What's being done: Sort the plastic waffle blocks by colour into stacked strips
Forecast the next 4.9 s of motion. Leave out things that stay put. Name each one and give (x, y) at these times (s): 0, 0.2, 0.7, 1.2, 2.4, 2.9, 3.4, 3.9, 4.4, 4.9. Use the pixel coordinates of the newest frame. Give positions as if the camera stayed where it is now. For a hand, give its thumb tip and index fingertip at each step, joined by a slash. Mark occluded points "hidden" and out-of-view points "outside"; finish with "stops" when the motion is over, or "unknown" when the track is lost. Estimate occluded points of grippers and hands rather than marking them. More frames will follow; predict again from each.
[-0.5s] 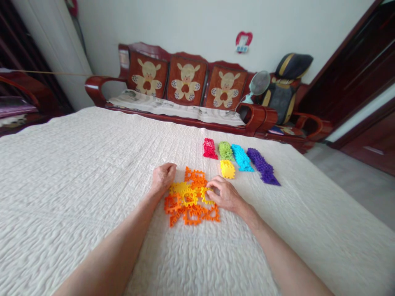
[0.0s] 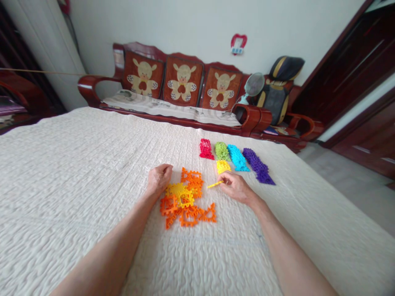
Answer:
yellow open square waffle block: (215, 184) (218, 187) (223, 190) (222, 192) (225, 172) (227, 173) (227, 173) hidden hidden hidden
yellow open square waffle block: (186, 198) (186, 198) (186, 198) (186, 198) (186, 198) (186, 198) (186, 195) (227, 172) stops
right hand: (222, 184)/(220, 184) (227, 183)/(220, 183) (221, 191)/(227, 188) (218, 189)/(227, 194) (232, 172)/(227, 169) (212, 182)/(205, 179) (198, 197)/(187, 199) (233, 173)/(228, 166) (236, 174)/(228, 168) (224, 175)/(218, 170)

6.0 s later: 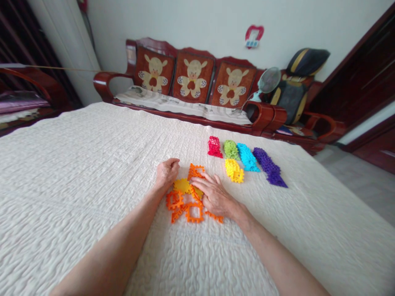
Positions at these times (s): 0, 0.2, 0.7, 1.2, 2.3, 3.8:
yellow solid square waffle block: (182, 185) (182, 185) (183, 184) (197, 177) (233, 189) (240, 175)
right hand: (208, 197)/(191, 185) (208, 191)/(194, 183) (186, 189)/(183, 181) (207, 179)/(205, 177) (234, 194)/(236, 184) (245, 180)/(241, 172)

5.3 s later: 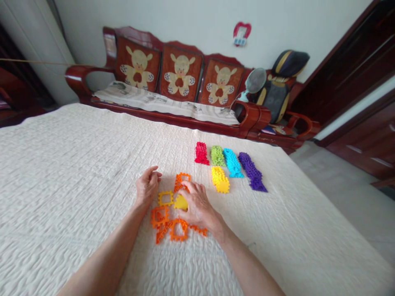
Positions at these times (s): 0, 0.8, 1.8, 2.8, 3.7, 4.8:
yellow solid square waffle block: (181, 202) (185, 201) (222, 186) (223, 188) hidden hidden
left hand: (157, 173)/(158, 168) (157, 174)/(160, 168) (159, 174)/(160, 169) (194, 170)/(194, 166) (218, 167)/(215, 162) (219, 168)/(218, 163)
right hand: (180, 210)/(178, 195) (185, 205)/(181, 199) (227, 185)/(224, 181) (229, 184)/(230, 174) (222, 187)/(228, 174) (225, 185)/(229, 173)

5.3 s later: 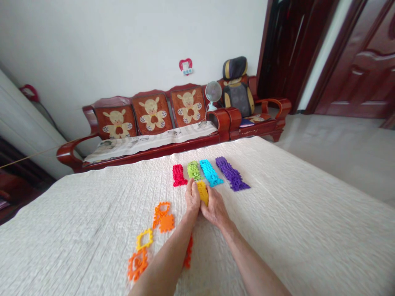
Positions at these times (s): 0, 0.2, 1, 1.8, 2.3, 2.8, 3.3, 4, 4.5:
yellow open square waffle block: (145, 240) (145, 240) (145, 240) (145, 240) (145, 240) (145, 240) (145, 237) (178, 231) (180, 230)
left hand: (193, 184)/(194, 179) (192, 184)/(193, 179) (193, 185)/(193, 179) (143, 199)/(147, 194) (127, 233)/(133, 224) (129, 241)/(139, 231) (147, 241)/(145, 231) (169, 226)/(169, 218) (127, 240)/(134, 233)
right hand: (202, 199)/(204, 185) (203, 200)/(205, 187) (203, 201)/(204, 188) (216, 191)/(212, 189) (218, 203)/(215, 198) (206, 232)/(200, 224) (205, 231)/(199, 227) (205, 232)/(199, 229) (202, 234)/(197, 230)

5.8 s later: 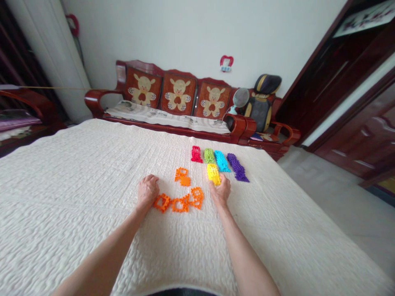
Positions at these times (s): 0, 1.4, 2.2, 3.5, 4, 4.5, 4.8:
orange open square waffle block: (197, 194) (198, 193) (192, 198) (190, 182) (189, 185) (191, 191) (192, 191)
orange open square waffle block: (162, 202) (162, 202) (177, 199) (171, 186) stops
orange open square waffle block: (179, 206) (179, 206) (184, 198) (179, 180) (178, 181) stops
orange triangular waffle block: (197, 203) (194, 203) (188, 204) hidden hidden hidden hidden
left hand: (155, 183)/(159, 180) (160, 182)/(160, 177) (182, 200)/(182, 195) (177, 163)/(180, 168) (182, 168)/(184, 168) (176, 164)/(178, 163) (176, 164)/(178, 164)
right hand: (212, 181)/(220, 174) (195, 197)/(198, 185) (192, 202)/(189, 196) (186, 185)/(190, 173) (188, 189)/(187, 174) (192, 179)/(188, 180) (193, 179)/(189, 180)

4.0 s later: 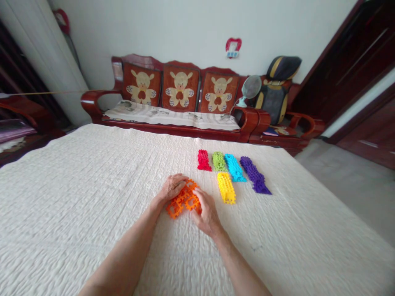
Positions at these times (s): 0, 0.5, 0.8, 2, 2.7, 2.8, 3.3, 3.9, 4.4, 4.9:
orange open square waffle block: (196, 203) (200, 211) (200, 212) (204, 217) stops
orange open square waffle block: (191, 186) (192, 187) (192, 187) (201, 182) (205, 179) (203, 180) (200, 182) (201, 179) (196, 179) (196, 180)
left hand: (187, 182)/(190, 181) (179, 176)/(182, 174) (180, 177)/(183, 175) (180, 178)/(184, 175) (181, 178)/(184, 175) (180, 178)/(184, 176) (180, 178)/(183, 175) (180, 178)/(184, 176) (180, 178)/(183, 176) (184, 178)/(185, 184)
right hand: (196, 210)/(194, 191) (200, 199)/(195, 199) (202, 199)/(196, 199) (203, 185)/(200, 177) (202, 181)/(204, 173) (201, 181)/(205, 172) (204, 187)/(197, 177) (195, 187)/(189, 184) (200, 179)/(195, 174) (199, 177)/(196, 175)

